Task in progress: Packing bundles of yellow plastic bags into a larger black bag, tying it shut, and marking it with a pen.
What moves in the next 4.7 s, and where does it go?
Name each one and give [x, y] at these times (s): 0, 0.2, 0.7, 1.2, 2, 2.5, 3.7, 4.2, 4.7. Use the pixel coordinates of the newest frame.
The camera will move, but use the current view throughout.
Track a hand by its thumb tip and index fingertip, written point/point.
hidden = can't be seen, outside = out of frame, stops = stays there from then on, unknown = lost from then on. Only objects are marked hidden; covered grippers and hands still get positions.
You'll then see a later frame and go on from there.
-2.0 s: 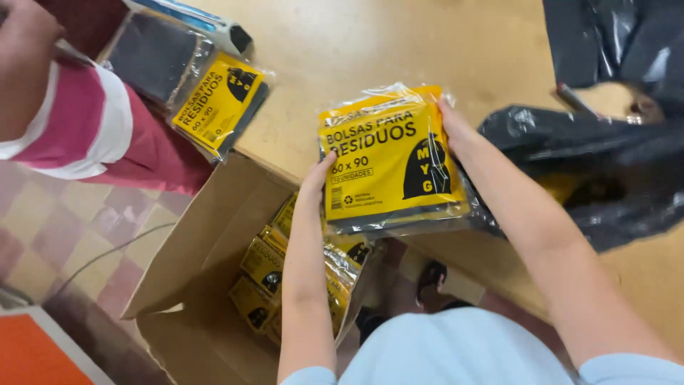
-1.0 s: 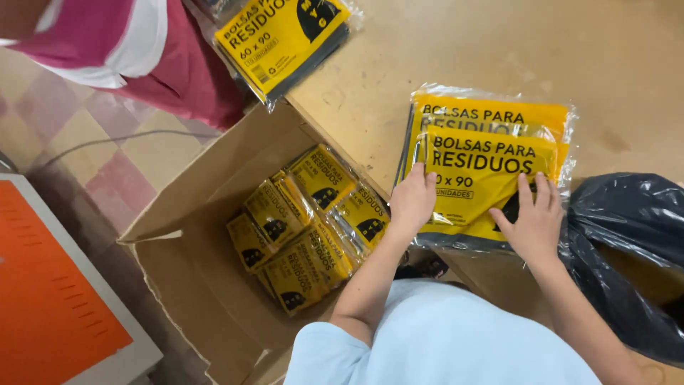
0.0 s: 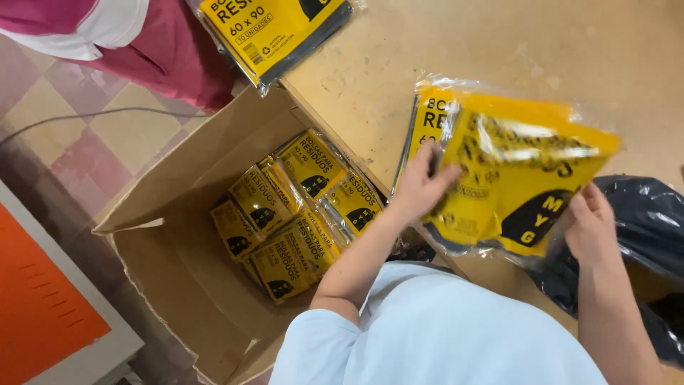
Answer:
stack of yellow garbage bag packets: [508, 176] [501, 158] [492, 153] [495, 152] [489, 153] [499, 163] [509, 140] [515, 146] [513, 145]
left hand: [459, 166]/[453, 158] [433, 143]/[428, 141] [424, 149]/[410, 146] [438, 158]/[430, 132] [428, 157]/[413, 142] [469, 191]/[469, 180] [454, 142]/[433, 124] [476, 160]/[458, 125] [464, 149]/[443, 131]
right hand: [572, 190]/[565, 179] [572, 157]/[568, 151] [556, 158]/[552, 148] [537, 166]/[549, 151] [529, 174]/[546, 154] [540, 189]/[553, 172] [554, 149]/[561, 133] [558, 155]/[559, 150] [553, 153]/[559, 151]

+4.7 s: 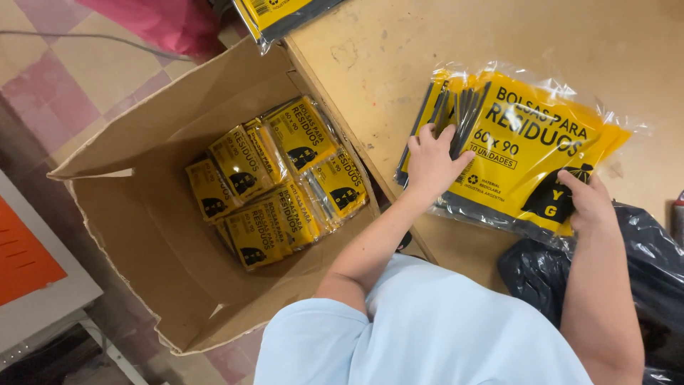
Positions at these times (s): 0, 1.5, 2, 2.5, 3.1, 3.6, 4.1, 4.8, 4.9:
stack of yellow garbage bag packets: [524, 155] [523, 148] [509, 155] [506, 174] [472, 170] stops
single yellow garbage bag packet: [258, 234] [258, 234] [258, 234] [258, 234] [258, 234] [258, 234] [259, 224] [458, 317] [498, 320]
left hand: [473, 151]/[454, 127] [474, 144]/[452, 122] [458, 151]/[437, 135] [446, 168]/[433, 134] [292, 254]/[293, 251] [318, 230]/[318, 226] [287, 222]/[290, 221] [375, 279]/[349, 242] [405, 264]/[389, 230]
right hand: [561, 170]/[565, 168] [554, 167]/[558, 162] [540, 175]/[535, 176] [537, 211]/[583, 215] [408, 270]/[413, 258] unknown

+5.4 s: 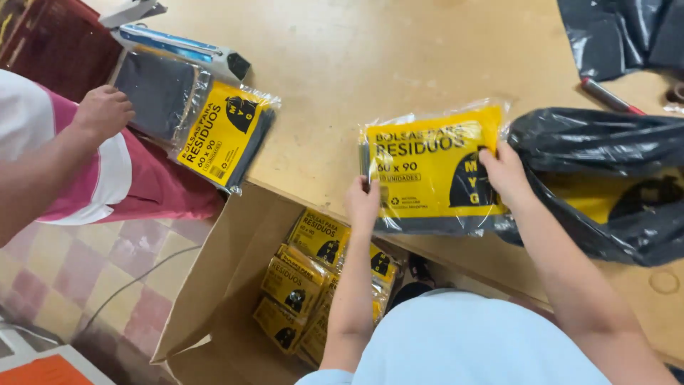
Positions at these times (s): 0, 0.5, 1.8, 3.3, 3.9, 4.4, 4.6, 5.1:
stack of yellow garbage bag packets: [433, 180] [422, 173] [431, 248] [631, 213] [598, 190] [585, 186] [587, 184] [607, 175]
single yellow garbage bag packet: [433, 171] [433, 174] [408, 247] [618, 210] [578, 187] [557, 184] [566, 183] [602, 172]
large black plastic bag: [604, 184] [604, 184] [604, 184] [604, 184] [559, 179] [580, 188] [595, 187] [595, 167]
left hand: [381, 183]/[375, 184] [385, 181]/[362, 172] [382, 257]/[380, 247] [522, 267]/[523, 272] [624, 253]/[651, 238] [663, 250]/[661, 226] [667, 239]/[659, 219] [560, 75]/[559, 74]
right hand: [479, 150]/[484, 142] [469, 172]/[480, 158] [413, 240]/[412, 214] [627, 226]/[617, 221] [567, 227]/[567, 233] [652, 281]/[652, 282] [649, 281]/[655, 282] [637, 256]/[626, 249]

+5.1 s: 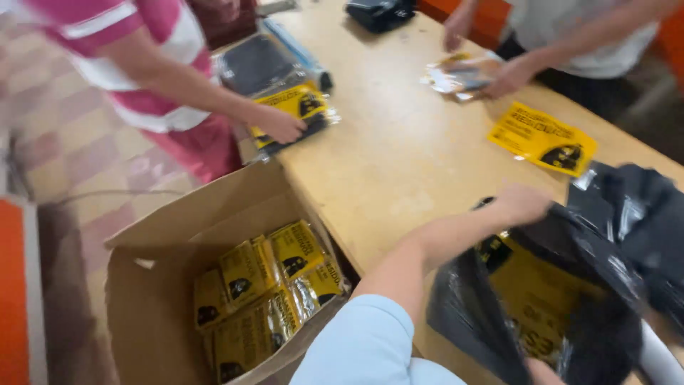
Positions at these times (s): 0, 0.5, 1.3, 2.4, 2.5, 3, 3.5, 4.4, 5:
stack of yellow garbage bag packets: [540, 299] [515, 272] [460, 292] [484, 284] [492, 290] [530, 269] [532, 273] hidden hidden
single yellow garbage bag packet: [540, 299] [515, 272] [460, 292] [484, 284] [492, 290] [530, 269] [532, 273] hidden hidden
large black plastic bag: [540, 299] [528, 297] [484, 281] [503, 286] [503, 284] [520, 289] [536, 290] [513, 314] [515, 305]
left hand: [541, 208]/[542, 210] [489, 209]/[505, 208] [440, 258]/[408, 247] [451, 264]/[447, 246] [463, 325]/[480, 287] [412, 178]/[412, 182] [487, 200]/[507, 183] [485, 296]/[496, 298] [489, 302]/[497, 302]
right hand: outside/[531, 381] [631, 372]/[632, 376] [463, 278]/[475, 271] [464, 330]/[473, 321] [474, 345]/[476, 344] outside [516, 358]/[572, 357] [508, 324]/[523, 288] [538, 325]/[528, 308]

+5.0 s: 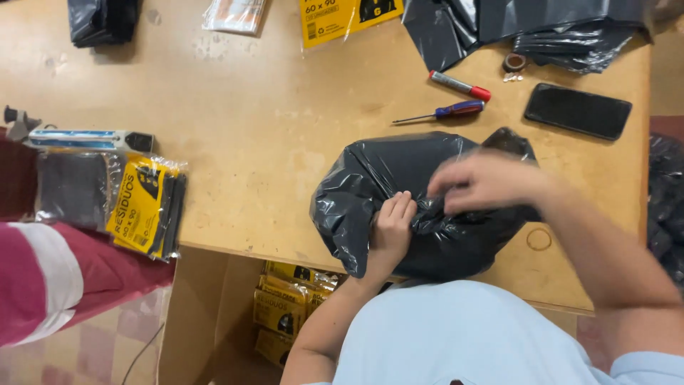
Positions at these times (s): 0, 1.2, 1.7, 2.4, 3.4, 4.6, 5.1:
large black plastic bag: [422, 203] [422, 217] [417, 225] [422, 213] stops
screwdriver with red and blue handle: [442, 112] [459, 138] [451, 166] [505, 259] [452, 120] stops
left hand: [410, 209]/[415, 203] [398, 214]/[414, 204] [396, 214]/[416, 208] [390, 213]/[402, 206] [394, 209]/[402, 204] [376, 211]/[363, 203] [381, 206]/[368, 205]
right hand: [446, 206]/[432, 196] [487, 115]/[488, 107] [470, 142]/[477, 150] [556, 280]/[565, 247] [505, 208]/[493, 184] [431, 203]/[444, 201] [445, 209]/[453, 201]

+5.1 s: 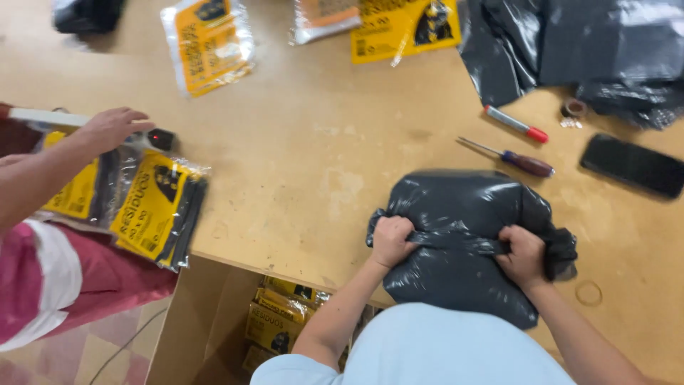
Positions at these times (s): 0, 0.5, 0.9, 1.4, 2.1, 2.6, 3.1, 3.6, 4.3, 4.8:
large black plastic bag: [465, 244] [470, 245] [481, 249] [480, 246] [473, 230] [470, 214] [471, 224] [476, 232] [437, 195] [428, 190]
left hand: [427, 236]/[410, 234] [409, 225]/[395, 211] [437, 245]/[425, 242] [442, 241]/[437, 230] [435, 228]/[418, 233] [441, 246]/[435, 225] [438, 232]/[431, 231] [434, 238]/[434, 235] [438, 220]/[428, 225] [434, 219]/[418, 220]
right hand: [490, 246]/[500, 238] [500, 230]/[508, 236] [493, 246]/[492, 237] [499, 241]/[499, 238] [499, 225]/[513, 234] [491, 237]/[503, 220] [495, 229]/[506, 215] [501, 236]/[502, 230] [470, 159]/[481, 149] unknown

